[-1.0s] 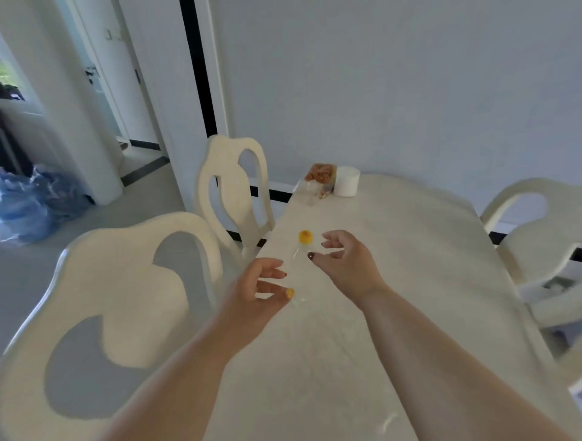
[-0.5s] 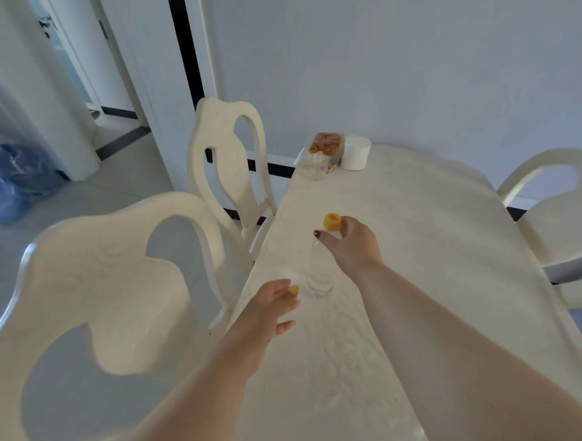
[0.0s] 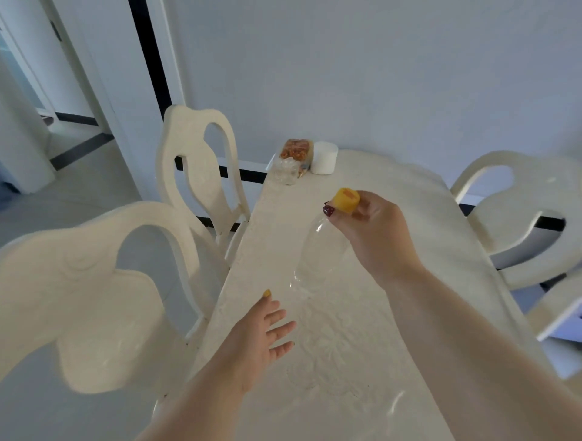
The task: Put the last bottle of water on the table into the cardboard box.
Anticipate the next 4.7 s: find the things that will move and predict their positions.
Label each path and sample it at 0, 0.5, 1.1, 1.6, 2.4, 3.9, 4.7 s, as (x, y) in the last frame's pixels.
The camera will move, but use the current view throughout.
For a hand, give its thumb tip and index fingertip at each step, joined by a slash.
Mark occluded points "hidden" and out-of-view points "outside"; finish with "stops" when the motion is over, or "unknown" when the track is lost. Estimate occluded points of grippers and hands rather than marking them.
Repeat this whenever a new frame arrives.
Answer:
clear water bottle with yellow cap: (321, 247) outside hidden hidden outside outside outside
left hand: (270, 293)/(282, 303) (422, 323)/(450, 341) unknown
right hand: (329, 209)/(331, 209) outside unknown

